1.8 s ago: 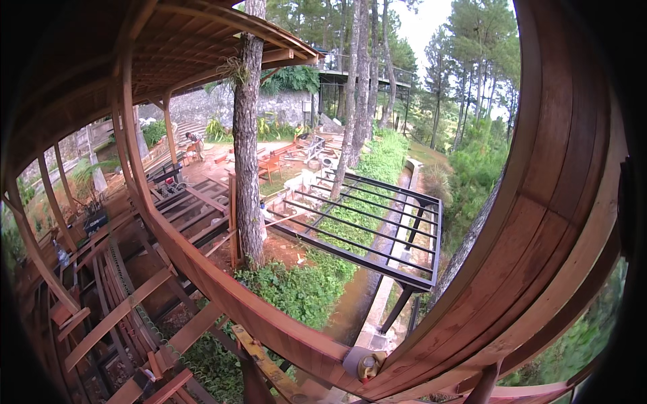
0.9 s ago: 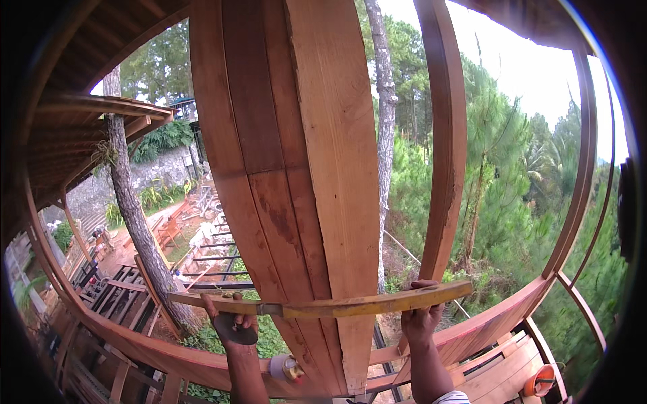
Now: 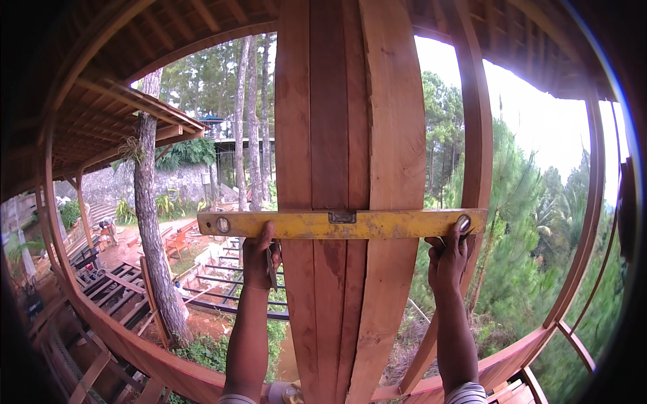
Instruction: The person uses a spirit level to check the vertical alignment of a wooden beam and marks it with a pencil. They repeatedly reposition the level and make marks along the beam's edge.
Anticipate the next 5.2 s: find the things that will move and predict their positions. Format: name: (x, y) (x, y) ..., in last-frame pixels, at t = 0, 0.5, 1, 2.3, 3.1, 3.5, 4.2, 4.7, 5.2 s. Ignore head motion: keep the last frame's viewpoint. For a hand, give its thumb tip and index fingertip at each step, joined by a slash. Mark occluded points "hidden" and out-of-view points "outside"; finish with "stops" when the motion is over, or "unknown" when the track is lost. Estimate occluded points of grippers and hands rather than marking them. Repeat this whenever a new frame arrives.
yellow spirit level: (342, 224) (346, 226) (346, 228) (349, 231) (278, 339) (338, 334) (352, 235) stops
dark pencil: (468, 234) (457, 241) (459, 243) (464, 245) outside (392, 359) (452, 242) (452, 251) (452, 250)
left hand: (271, 222)/(275, 231) (271, 224)/(274, 229) (268, 223)/(274, 231) (268, 228)/(274, 231) (272, 323)/(272, 316) (321, 369)/(315, 297) (284, 255)/(279, 219) (285, 251)/(280, 214) (283, 247)/(278, 214)
right hand: (454, 225)/(448, 227) (451, 227)/(442, 233) (452, 228)/(444, 236) (455, 236)/(447, 237) outside/(344, 384) (339, 347)/(355, 324) (433, 231)/(433, 234) (436, 241)/(435, 241) (436, 239)/(436, 239)

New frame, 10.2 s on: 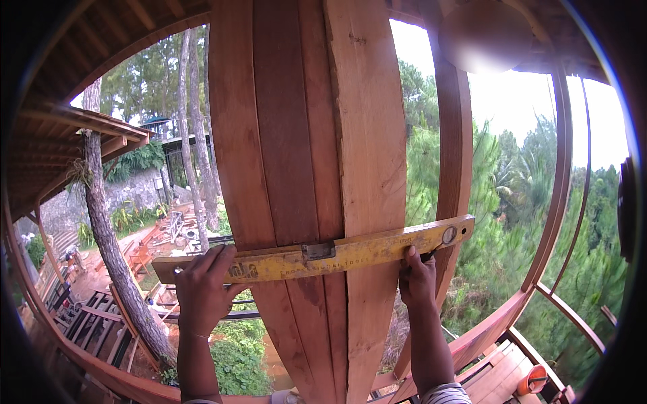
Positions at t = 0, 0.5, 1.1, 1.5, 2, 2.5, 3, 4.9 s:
dark pencil: (430, 255) (431, 254) (430, 253) (431, 252) (429, 252) (411, 262) (360, 234) outside
left hand: (246, 288)/(229, 249) (246, 288)/(230, 246) (247, 284)/(234, 247) (249, 283)/(257, 254) (266, 283)/(298, 269) (278, 279)/(309, 264) (281, 279)/(312, 264) unknown
right hand: (411, 246)/(411, 245) (413, 244)/(412, 244) (412, 244)/(412, 245) (412, 244)/(412, 244) (408, 244)/(409, 247) (420, 258)/(427, 253) (380, 233)/(370, 231) outside

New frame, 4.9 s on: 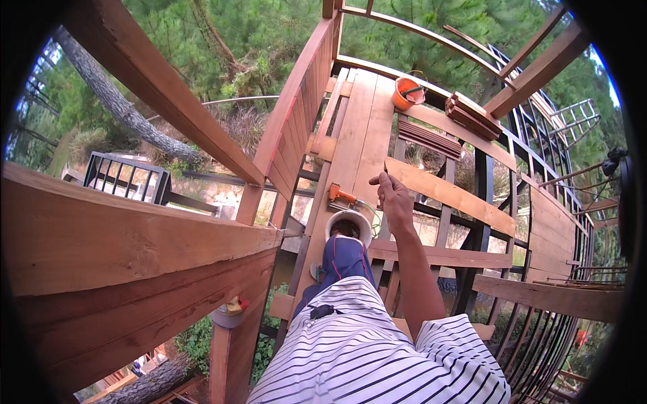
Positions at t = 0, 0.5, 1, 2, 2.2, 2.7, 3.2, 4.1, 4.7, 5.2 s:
dark pencil: (385, 172) (107, 190) (88, 116) hidden hidden hidden hidden hidden hidden hidden
orange and gray sanding disc: hidden hidden hidden (30, 225) (29, 227) (25, 210) stops
right hand: (383, 175)/(372, 184) (110, 198)/(111, 179) unknown

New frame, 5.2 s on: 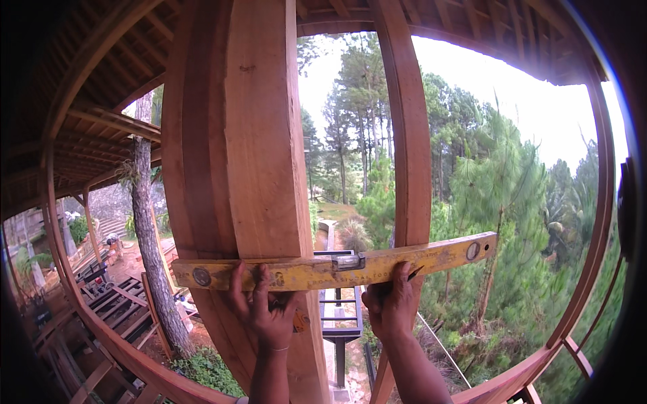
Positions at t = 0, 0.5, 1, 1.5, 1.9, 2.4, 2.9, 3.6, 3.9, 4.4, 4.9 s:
dark pencil: (414, 274) (418, 273) (417, 273) (416, 273) (417, 273) (417, 273) (415, 273) (416, 272) (415, 272) (444, 307) (419, 244)
orange and gray sanding disc: (298, 319) (300, 319) (299, 320) (299, 320) hidden hidden hidden hidden hidden (346, 320) (345, 321)
left hand: (297, 288)/(264, 267) (303, 288)/(269, 267) (300, 288)/(265, 266) (300, 288)/(264, 266) (357, 292)/(349, 268) (349, 285)/(348, 269) (346, 289)/(346, 270) (344, 285)/(343, 271) (344, 284)/(344, 269) (344, 286)/(345, 271) (339, 288)/(339, 273)
right hand: (410, 260)/(383, 270) (412, 261)/(389, 271) (413, 261)/(385, 269) (411, 261)/(384, 271) (412, 261)/(385, 272) (412, 261)/(387, 272) (411, 260)/(386, 273) (412, 261)/(384, 271) (412, 260)/(384, 269) (446, 290)/(440, 290) (424, 244)/(427, 241)

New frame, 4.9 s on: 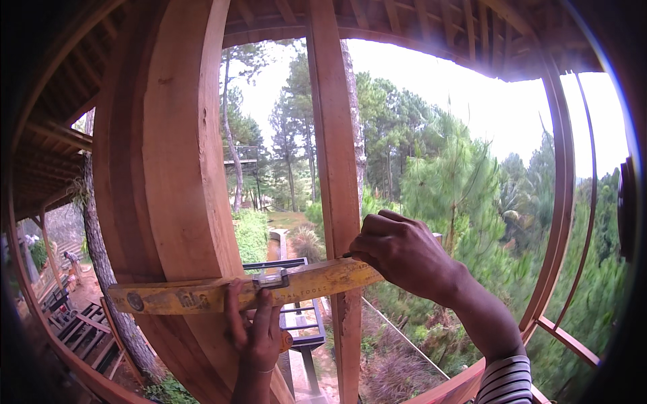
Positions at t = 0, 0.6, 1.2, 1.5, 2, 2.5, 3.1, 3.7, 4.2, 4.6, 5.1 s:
yellow spirit level: (271, 288) (265, 289) (249, 290) (225, 269) (216, 273) (237, 296) outside hidden (221, 362) (209, 288) (214, 286)
dark pencil: (350, 255) (368, 252) (460, 285) (544, 355) (524, 386) (470, 373) (418, 389) (332, 332) (332, 336) hidden hidden
orange and gray sanding disc: (282, 340) (278, 340) (271, 344) (236, 332) (239, 328) (258, 355) outside hidden hidden hidden hidden
left hand: (272, 305)/(267, 291) (264, 306)/(261, 291) (252, 304)/(249, 293) (241, 280)/(228, 266) (223, 285)/(210, 274) (244, 312)/(235, 283) outside unknown
right hand: (356, 255)/(360, 251) (376, 261)/(377, 257) (471, 289)/(475, 285) (547, 350)/(546, 350) (520, 383)/(513, 388) (464, 380)/(466, 381) (415, 397)/(414, 396) (322, 358)/(317, 325) (329, 324)/(316, 329) (242, 281)/(229, 287) (229, 279)/(217, 286)

